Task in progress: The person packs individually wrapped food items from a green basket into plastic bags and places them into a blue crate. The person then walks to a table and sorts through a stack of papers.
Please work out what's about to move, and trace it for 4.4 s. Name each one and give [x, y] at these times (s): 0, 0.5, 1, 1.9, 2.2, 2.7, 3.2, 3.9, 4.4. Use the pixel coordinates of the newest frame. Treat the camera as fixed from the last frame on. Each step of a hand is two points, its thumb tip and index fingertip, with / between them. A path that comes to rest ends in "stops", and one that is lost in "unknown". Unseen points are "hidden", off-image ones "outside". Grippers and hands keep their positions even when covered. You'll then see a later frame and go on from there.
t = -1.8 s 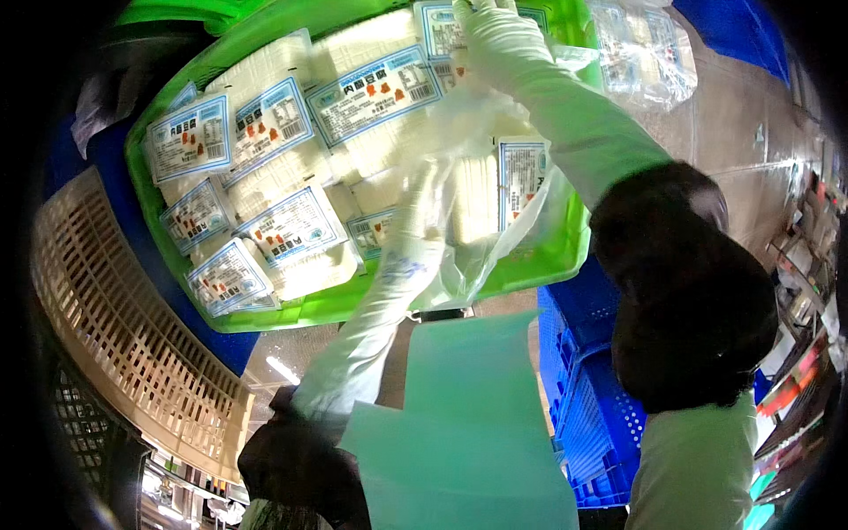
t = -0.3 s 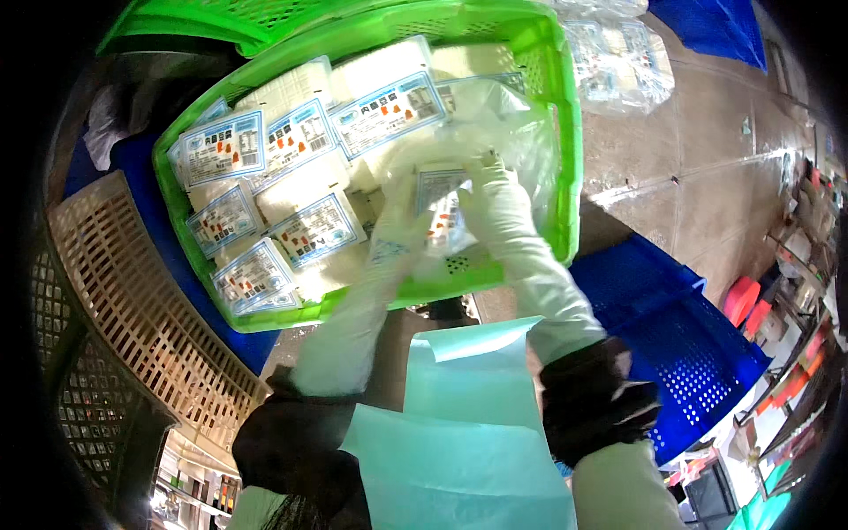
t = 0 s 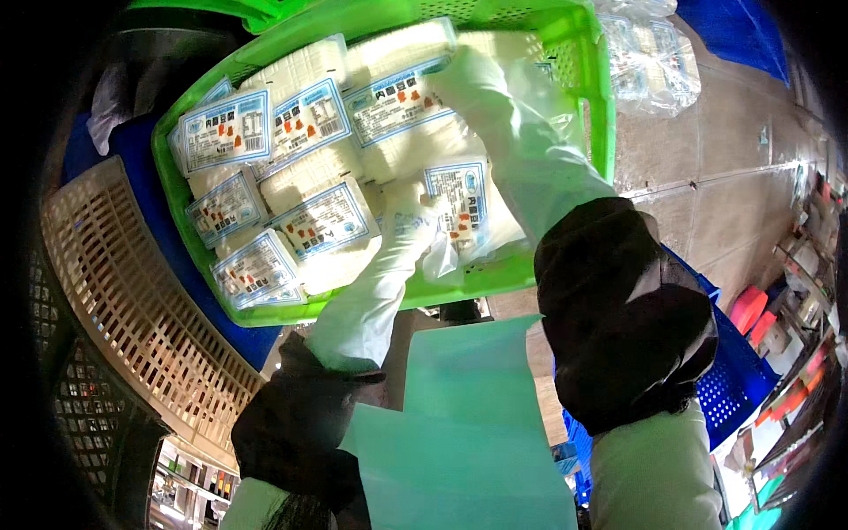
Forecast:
translucent plastic bag: [490, 185] [494, 176] [485, 191] [494, 187] [484, 215] [518, 213] [512, 211] [488, 220] [479, 208]
tofu box with blue label: [460, 203] [463, 238] hidden hidden hidden hidden hidden hidden hidden
tofu box with blue label: [401, 103] [447, 177] [472, 207] [459, 203] [457, 209] [473, 206] [460, 207] hidden hidden
tofu box with blue label: hidden hidden [441, 99] [515, 198] [517, 201] [533, 202] [531, 204] hidden hidden
left hand: [443, 198]/[429, 198] [439, 206]/[419, 182] [469, 216]/[431, 178] [448, 214]/[418, 171] [376, 279]/[370, 256] [401, 279]/[408, 269] [377, 301]/[387, 294] [451, 354]/[461, 325] [392, 270]/[408, 269]
right hand: [437, 75]/[450, 79] [435, 195]/[432, 177] [441, 105]/[459, 72] [504, 202]/[543, 168] [575, 242]/[591, 218] [636, 249]/[629, 247] [611, 302]/[568, 304] [497, 303]/[475, 291] [515, 280]/[499, 266]

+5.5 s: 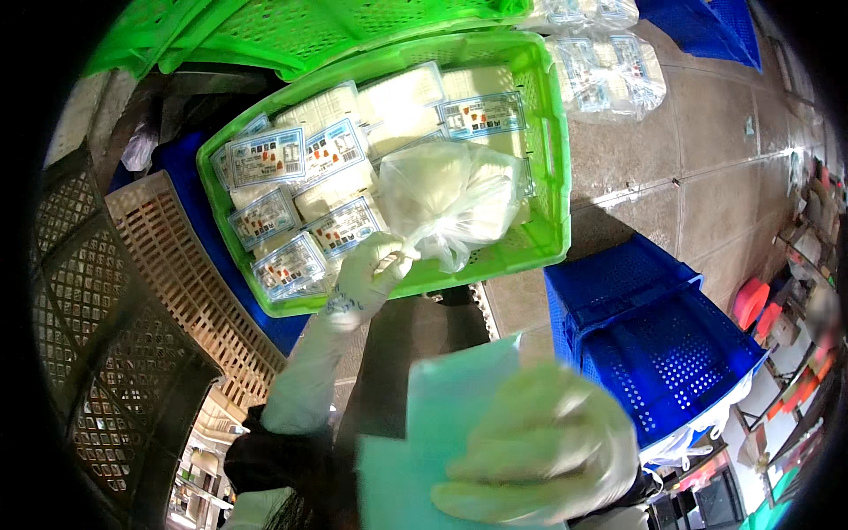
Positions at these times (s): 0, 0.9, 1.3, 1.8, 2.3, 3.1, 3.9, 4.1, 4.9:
translucent plastic bag: [447, 199] [456, 198] [456, 198] [457, 192] [540, 419] [697, 437] [689, 451] stops
light blue paper slips: [444, 431] [443, 343] [369, 314] [331, 315] outside [597, 471] [471, 495] stops
bundle of white plastic bags: hidden hidden hidden hidden hidden hidden outside [330, 514] outside
left hand: [397, 257]/[401, 252] [442, 340]/[452, 312] [367, 332]/[366, 297] [347, 344]/[339, 305] [334, 462]/[295, 311] outside/[655, 509] [331, 477]/[323, 469] [319, 472]/[306, 464] [302, 486]/[294, 471]
right hand: [534, 457]/[510, 414] [458, 296]/[453, 287] [545, 193]/[541, 185] [408, 227]/[417, 192] [548, 402]/[545, 392] [688, 457]/[697, 450] [607, 474]/[609, 473] [583, 474]/[581, 473] [532, 459]/[530, 447]

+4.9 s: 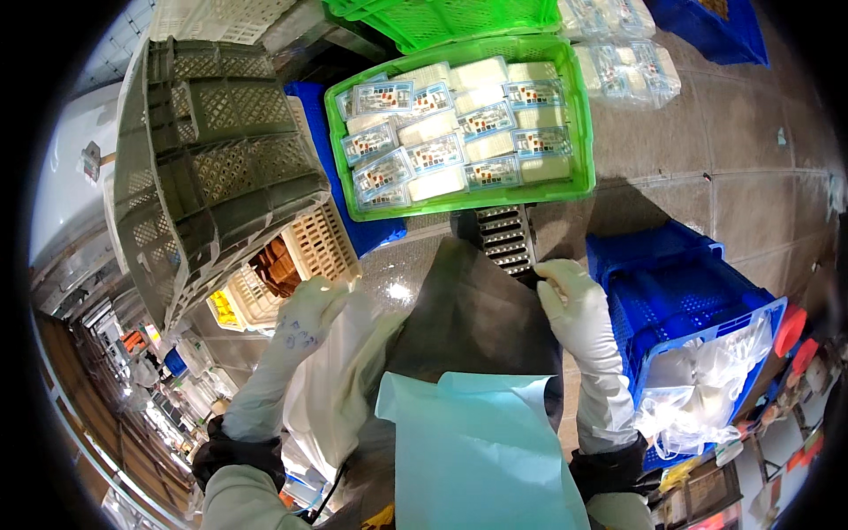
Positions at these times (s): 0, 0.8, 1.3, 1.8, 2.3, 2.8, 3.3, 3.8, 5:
translucent plastic bag: hidden [348, 351] [443, 264] [534, 248] [531, 237] [507, 204] [471, 220] [499, 157] [518, 135]
left hand: [344, 303]/[342, 292] [338, 281]/[329, 281] [323, 246]/[347, 232] [446, 187]/[502, 203] [457, 202]/[472, 210] [451, 206]/[457, 191] [418, 188]/[418, 164] [417, 162]/[431, 151] [485, 161]/[476, 118]
right hand: [546, 287]/[544, 272] [356, 338]/[366, 327] [475, 220]/[471, 220] [613, 203]/[619, 217] [617, 217]/[622, 223] [561, 216]/[570, 221] [519, 192]/[517, 173] [583, 144]/[583, 147] [507, 105]/[514, 98]

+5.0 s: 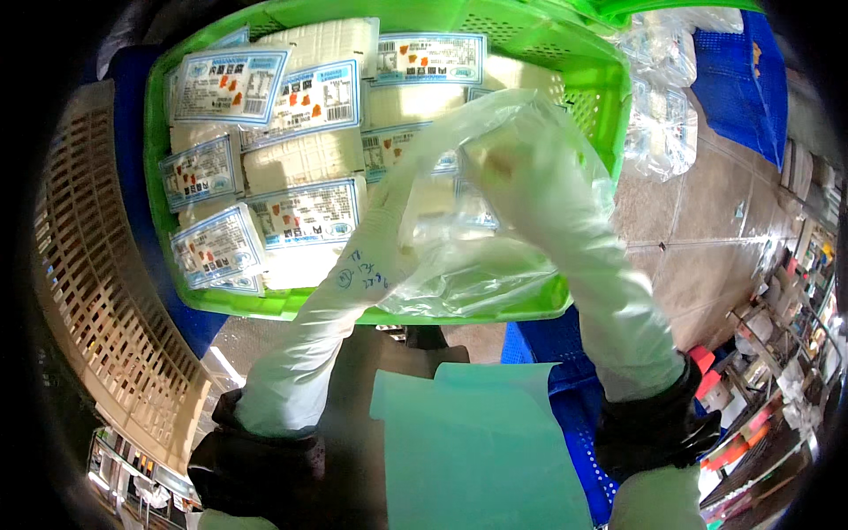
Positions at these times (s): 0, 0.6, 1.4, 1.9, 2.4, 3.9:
translucent plastic bag: [490, 212] [476, 229] [487, 179] [496, 198] [499, 199] [498, 210]
tofu box with blue label: [429, 62] [476, 116] [477, 191] [475, 199] [476, 194] [481, 227]
tofu box with blue label: [519, 79] [535, 86] [548, 92] [586, 128] [424, 209] [431, 217]
left hand: [411, 249]/[415, 157] [436, 243]/[426, 162] [445, 199]/[434, 138] [434, 227]/[418, 163] [405, 208]/[408, 190] [412, 213]/[421, 160]
right hand: [484, 139]/[497, 125] [531, 136]/[538, 113] [533, 100]/[555, 84] [574, 148]/[591, 139] [422, 250]/[448, 223] [542, 87]/[560, 67]

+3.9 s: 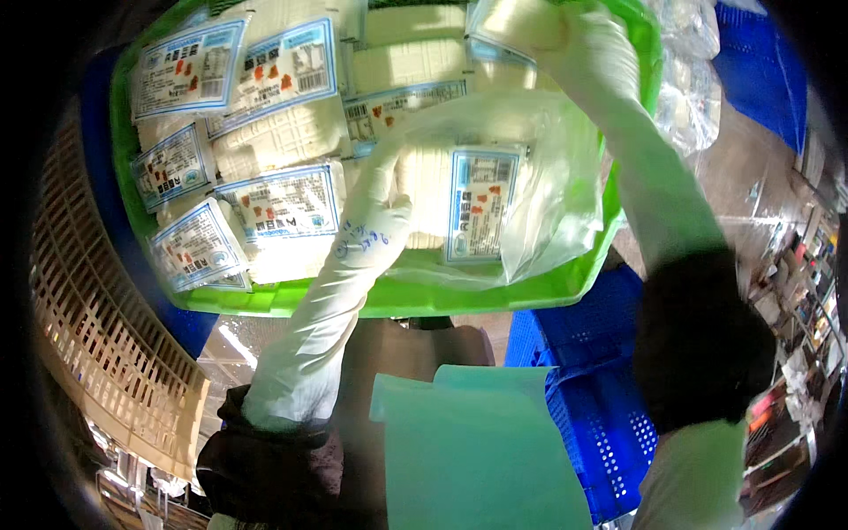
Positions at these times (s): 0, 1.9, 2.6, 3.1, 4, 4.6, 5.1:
translucent plastic bag: [501, 185] [491, 197] [501, 199] [478, 229] [494, 213] [477, 218] [506, 213]
tofu box with blue label: [519, 26] [453, 234] [488, 226] [468, 224] [484, 225] [489, 224] [502, 223]
tofu box with blue label: [408, 64] [408, 64] [408, 64] [402, 68] [547, 211] [540, 232] [549, 225]
tofu box with blue label: hidden [519, 121] [519, 121] [519, 121] [519, 121] [497, 113] [529, 64]
left hand: [403, 194]/[408, 134] [423, 205]/[403, 159] [457, 211]/[401, 140] [476, 211]/[417, 134] [449, 217]/[403, 139] [443, 223]/[418, 151] [459, 222]/[427, 151]
right hand: [546, 43]/[566, 20] [540, 216]/[561, 174] [529, 277]/[538, 231] [419, 63]/[417, 33] [518, 230]/[567, 215] [466, 101]/[463, 80] [516, 59]/[532, 19]

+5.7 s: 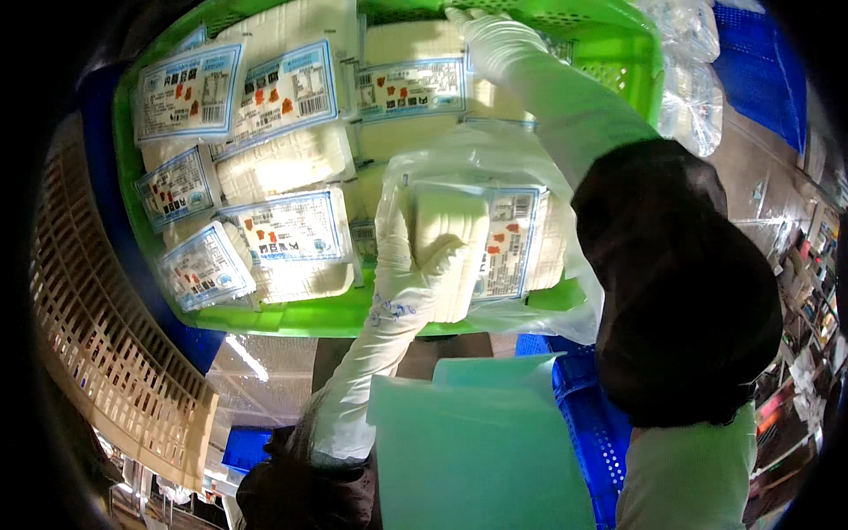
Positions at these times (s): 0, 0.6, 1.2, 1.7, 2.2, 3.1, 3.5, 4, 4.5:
translucent plastic bag: [493, 225] [509, 257] [506, 246] [497, 282] [574, 432] [506, 286] [506, 291] outside outside
light blue paper slips: [474, 444] [474, 444] [474, 444] [474, 444] [474, 444] [474, 444] [474, 444] [498, 434] [443, 445]
tofu box with blue label: [509, 242] [510, 267] hidden hidden hidden hidden hidden hidden hidden
tofu box with blue label: [551, 241] [550, 265] hidden hidden hidden hidden hidden hidden hidden
tofu box with blue label: [449, 252] [459, 246] [460, 265] [453, 264] [495, 377] hidden hidden hidden hidden
tofu box with blue label: [514, 64] [604, 174] [537, 266] [532, 269] [583, 399] [512, 261] [526, 263] [581, 376] [581, 376]
left hand: [462, 246]/[398, 181] [475, 229]/[412, 175] [346, 245]/[368, 199] [362, 365]/[369, 357] [427, 456]/[462, 427] [368, 303]/[404, 308] [391, 358]/[385, 336] [247, 434]/[288, 427] outside/[468, 487]
right hand: [451, 41]/[458, 16] [589, 204]/[565, 135] [620, 219]/[641, 198] [560, 369]/[558, 361] [605, 444]/[559, 446] [572, 261]/[542, 247] [599, 285]/[586, 271] [524, 525]/[522, 490] outside/[470, 518]

